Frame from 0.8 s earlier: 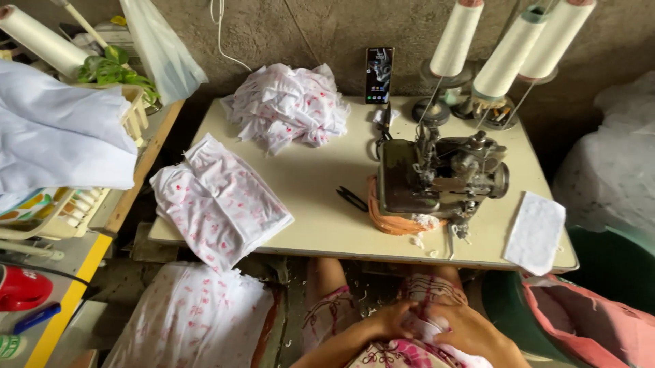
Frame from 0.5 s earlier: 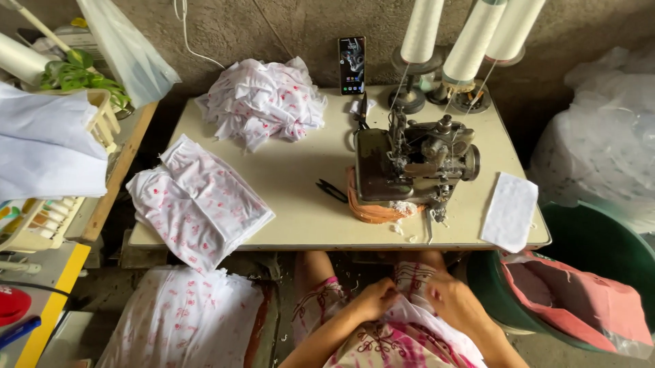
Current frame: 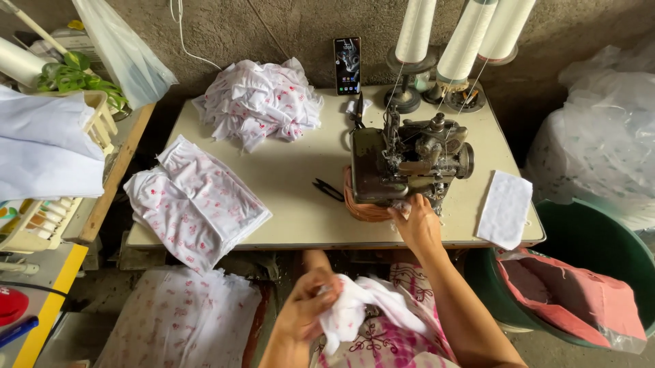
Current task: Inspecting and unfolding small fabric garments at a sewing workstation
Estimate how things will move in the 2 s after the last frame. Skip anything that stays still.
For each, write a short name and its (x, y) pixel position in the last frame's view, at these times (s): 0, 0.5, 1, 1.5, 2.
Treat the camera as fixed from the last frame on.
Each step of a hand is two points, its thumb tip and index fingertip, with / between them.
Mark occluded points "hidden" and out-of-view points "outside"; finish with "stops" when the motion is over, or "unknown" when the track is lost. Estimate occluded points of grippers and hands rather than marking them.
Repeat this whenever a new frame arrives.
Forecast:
small white garment with pink print: (353, 307) (296, 306) (316, 299) (313, 274) (328, 261)
bunch of white fabric scraps: (402, 209) (397, 226) (432, 216) (512, 255) hidden
left hand: (333, 299)/(339, 294) (271, 302)/(265, 301) (279, 298)/(277, 280) (284, 251)/(291, 219) (311, 226)/(308, 224)
right hand: (390, 209)/(409, 204) (387, 237)/(400, 214) (434, 221)/(431, 208) (529, 246)/(529, 247) (590, 283)/(587, 286)

